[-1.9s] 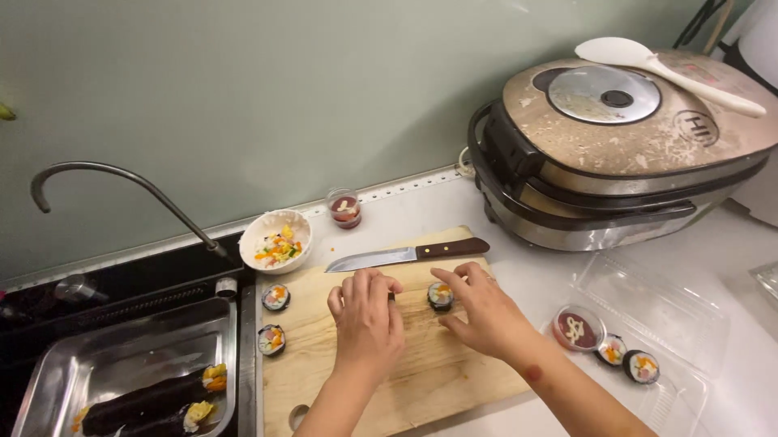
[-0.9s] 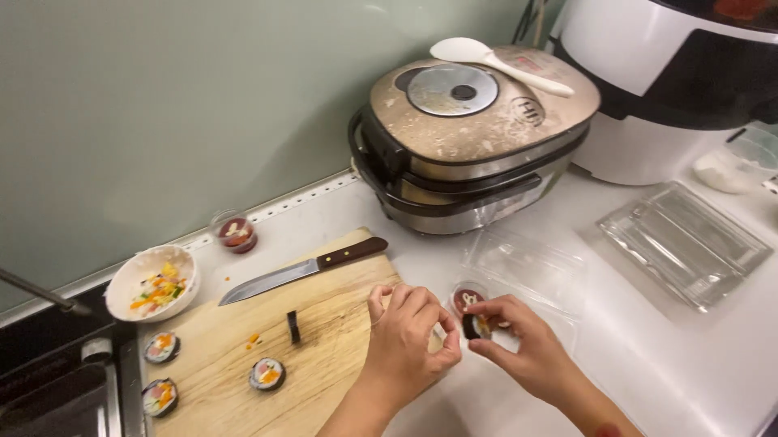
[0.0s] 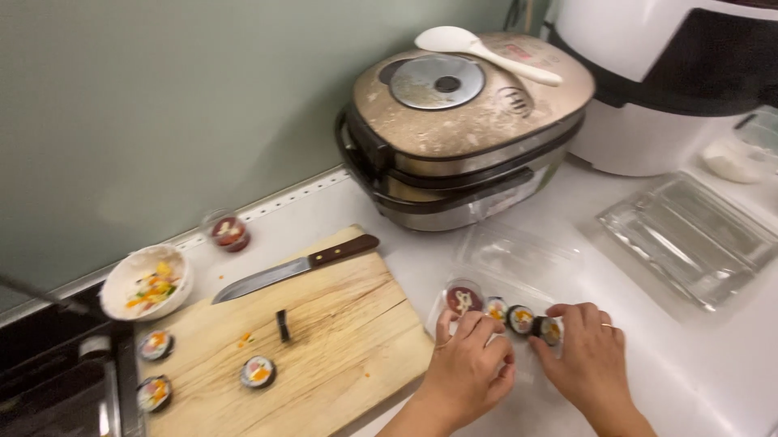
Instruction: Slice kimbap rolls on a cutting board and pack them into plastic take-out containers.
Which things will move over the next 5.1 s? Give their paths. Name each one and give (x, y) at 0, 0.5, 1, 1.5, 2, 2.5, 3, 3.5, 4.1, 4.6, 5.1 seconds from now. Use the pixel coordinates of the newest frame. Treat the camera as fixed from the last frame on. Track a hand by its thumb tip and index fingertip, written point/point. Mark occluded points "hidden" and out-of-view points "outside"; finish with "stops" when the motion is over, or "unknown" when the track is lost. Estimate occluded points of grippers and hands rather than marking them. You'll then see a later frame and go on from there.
kimbap slice: (257, 371) (257, 371) (260, 375) (341, 341) (342, 341) (342, 340) (343, 340) (343, 340) (343, 340) (349, 332) (372, 324)
kimbap slice: (283, 325) (283, 325) (283, 325) (283, 325) (285, 332) (300, 336) (522, 341) (526, 363) (534, 355) stops
left hand: (509, 369)/(503, 361) (217, 396)/(210, 393) (211, 423)/(208, 424) (263, 389)/(251, 393) (267, 379)/(265, 360) (286, 359)/(286, 343) (471, 391)/(484, 348) (502, 383)/(508, 343) (319, 344)/(325, 317) (329, 345)/(342, 329) (352, 342)/(359, 324)
right hand: (533, 340)/(550, 315) (363, 344)/(355, 325) (261, 388)/(250, 361) (343, 354)/(338, 327) (292, 350)/(265, 301) (317, 351)/(287, 301) (515, 358)/(542, 301) (543, 366)/(547, 332) (372, 356)/(370, 311) (361, 344)/(371, 288) (390, 311)/(392, 301)

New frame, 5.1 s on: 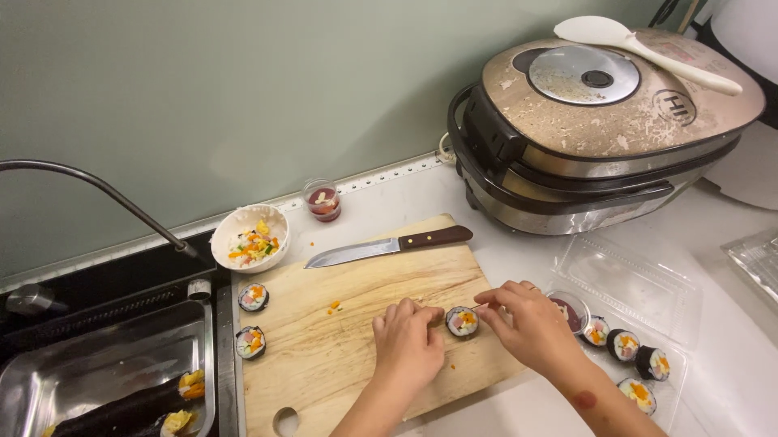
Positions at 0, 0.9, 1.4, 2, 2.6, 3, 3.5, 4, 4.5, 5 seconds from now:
left hand: (432, 334)/(440, 318) (343, 301)/(339, 301) (332, 311)/(325, 314) (317, 314)/(317, 311) (334, 308)/(332, 298) (339, 303)/(338, 306) (357, 315)/(353, 315) (345, 306)/(343, 303) (373, 298)/(369, 299) (445, 307)/(431, 289)
right hand: (480, 311)/(481, 302) (473, 266)/(465, 286) (502, 266)/(495, 278) (505, 283)/(502, 285) (493, 288)/(494, 289) (499, 287)/(501, 287) (508, 306)/(506, 307) (501, 304)/(502, 304) (501, 300)/(499, 299) (458, 321)/(458, 306)

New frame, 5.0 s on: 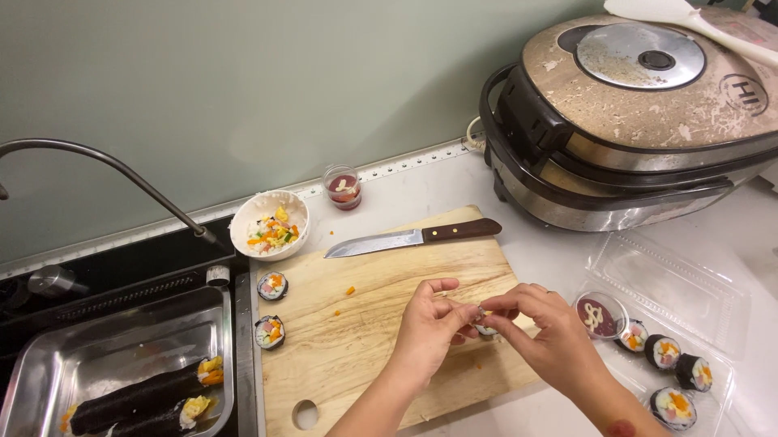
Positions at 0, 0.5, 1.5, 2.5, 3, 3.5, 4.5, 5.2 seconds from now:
left hand: (473, 306)/(457, 286) (473, 308)/(457, 287) (466, 325)/(466, 319) (471, 332)/(472, 332) (472, 333)/(471, 332) (470, 334)/(471, 333) (467, 329)/(464, 323) (468, 328)/(467, 319)
right hand: (489, 322)/(489, 307) (483, 325)/(490, 311) (491, 325)/(492, 324) (492, 329)/(496, 321) (490, 336)/(494, 324) (493, 327)/(495, 324) (494, 310)/(503, 301) (502, 344)/(504, 315)

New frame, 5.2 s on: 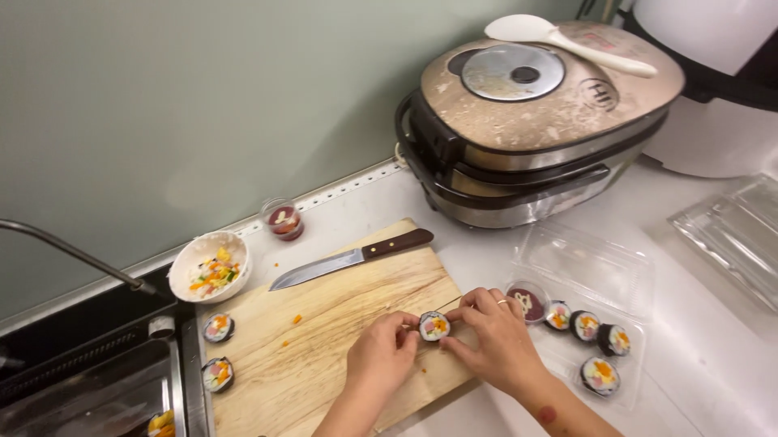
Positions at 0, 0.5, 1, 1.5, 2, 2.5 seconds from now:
kimbap slice: (434, 325) (405, 317) (261, 311) (249, 316) (236, 321) (236, 321)
long uncut kimbap roll: (109, 432) (109, 432) (109, 432) (109, 432) outside (91, 428)
left hand: (415, 334)/(415, 326) (389, 330)/(389, 317) (250, 315)/(247, 318) (111, 416)/(125, 376) outside outside/(80, 406)
right hand: (446, 345)/(445, 317) (417, 336)/(421, 310) (282, 322)/(284, 300) (210, 340)/(216, 342) outside/(117, 434) (117, 418)/(101, 391)

